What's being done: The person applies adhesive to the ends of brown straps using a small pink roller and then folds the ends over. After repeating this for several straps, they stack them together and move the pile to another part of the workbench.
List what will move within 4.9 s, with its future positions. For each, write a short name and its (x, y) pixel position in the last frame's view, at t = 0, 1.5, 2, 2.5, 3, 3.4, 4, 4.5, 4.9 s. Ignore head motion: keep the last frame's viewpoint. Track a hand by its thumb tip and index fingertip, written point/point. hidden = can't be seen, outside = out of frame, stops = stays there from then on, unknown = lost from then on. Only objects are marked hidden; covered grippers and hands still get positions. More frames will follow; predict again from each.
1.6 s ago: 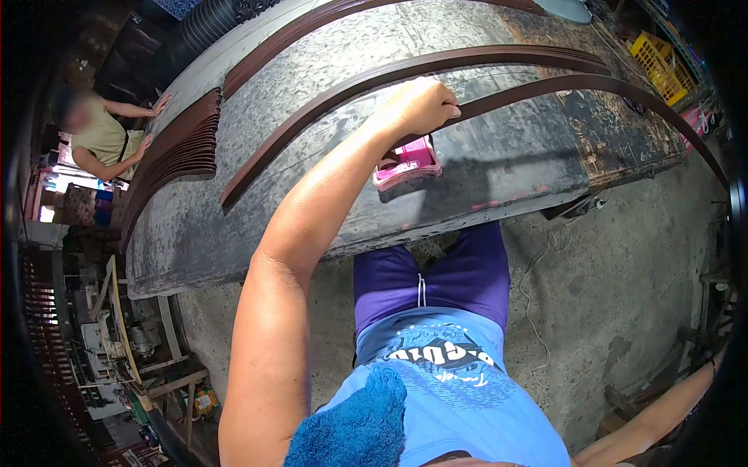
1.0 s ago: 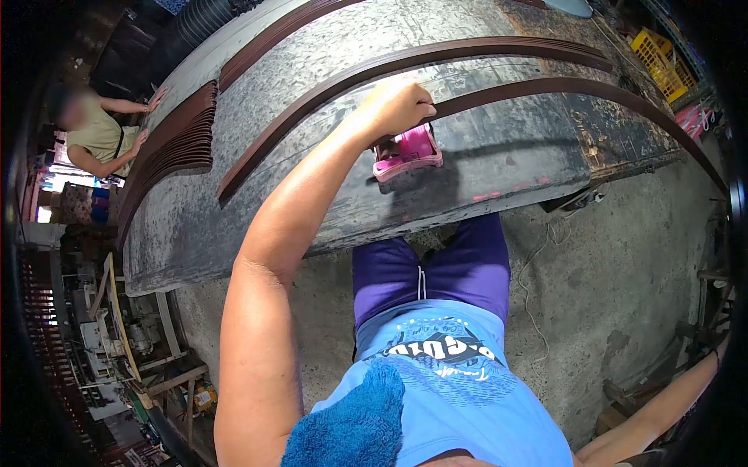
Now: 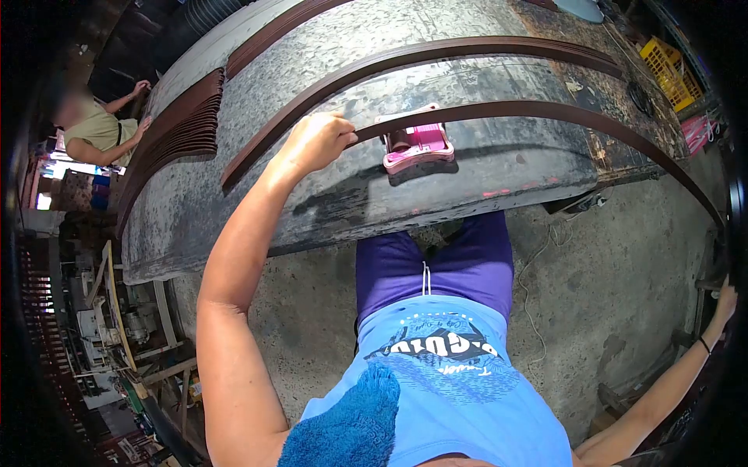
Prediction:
long brown leather strap: (573, 113) (320, 150) (255, 200) (218, 222) (202, 234) (196, 229) (299, 103) (388, 82) (410, 85)
left hand: (354, 139)/(348, 136) (187, 281)/(183, 278) (158, 328)/(155, 327) (134, 365)/(131, 368) (118, 379)/(119, 384) (103, 374)/(106, 380) (98, 179)/(94, 190) (227, 233)/(228, 228) (242, 235)/(222, 235)

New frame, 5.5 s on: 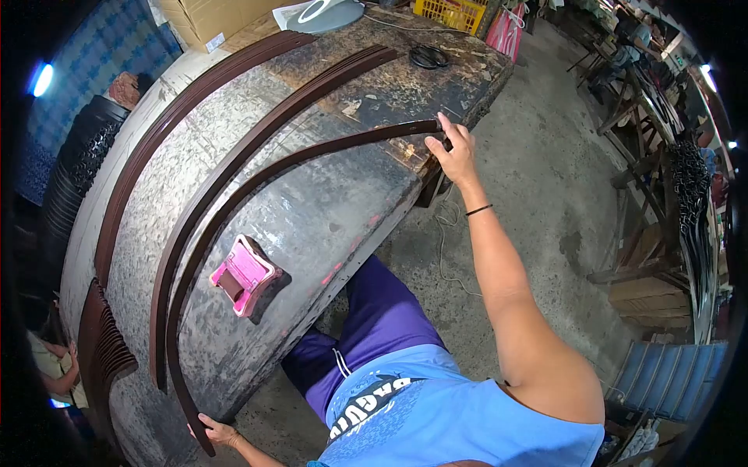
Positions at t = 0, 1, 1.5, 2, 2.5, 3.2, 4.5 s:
long brown leather strap: (229, 207) (171, 315) (163, 325) (177, 270) (153, 191) (140, 138) (162, 117)
left hand: (198, 415)/(188, 422) (204, 409)/(190, 418) (218, 409)/(217, 418) (198, 408)/(179, 407) (127, 354)/(123, 351) (114, 254)/(111, 254) (118, 254)/(112, 258)
right hand: (428, 141)/(442, 115) (438, 125)/(450, 133) (445, 113)/(463, 94) (364, 149)/(325, 105) (322, 61)/(279, 50) (268, 55)/(240, 44) (275, 56)/(254, 43)

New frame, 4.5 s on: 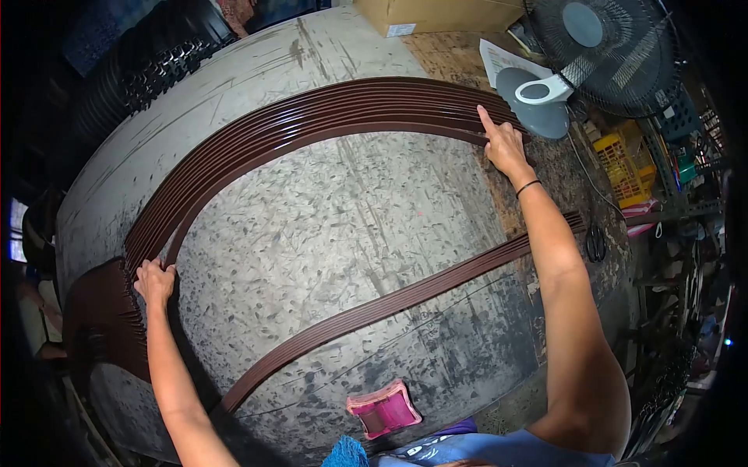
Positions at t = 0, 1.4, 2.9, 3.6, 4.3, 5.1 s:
long brown leather strap: (318, 135) (285, 148) (272, 144) stops
left hand: (172, 268)/(159, 265) (164, 280)/(154, 275) (167, 273)/(144, 282) (182, 303)/(160, 296) outside/(206, 464) unknown
right hand: (491, 144)/(480, 106) (483, 156)/(494, 138) (483, 161)/(496, 151) (483, 174)/(492, 161) (548, 176)/(546, 171) (617, 265)/(607, 257)

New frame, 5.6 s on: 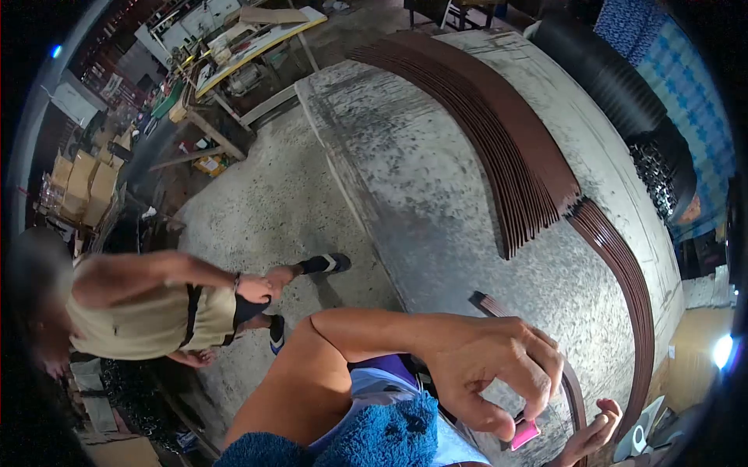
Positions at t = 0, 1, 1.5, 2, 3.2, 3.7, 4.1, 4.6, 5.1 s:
left hand: (500, 441)/(516, 417) (124, 113)/(145, 100) (209, 88)/(208, 89) (215, 153)/(214, 158) (412, 39)/(426, 43) (406, 39)/(417, 52) (411, 38)/(429, 44) (439, 53)/(458, 56) unknown
right hand: (605, 413)/(600, 407) (299, 158)/(303, 158) (319, 100)/(323, 101) (328, 91)/(337, 87) (312, 87)/(309, 93) (307, 52)/(300, 60) (306, 52)/(300, 60) (310, 43)/(305, 49) (304, 53)/(300, 56)

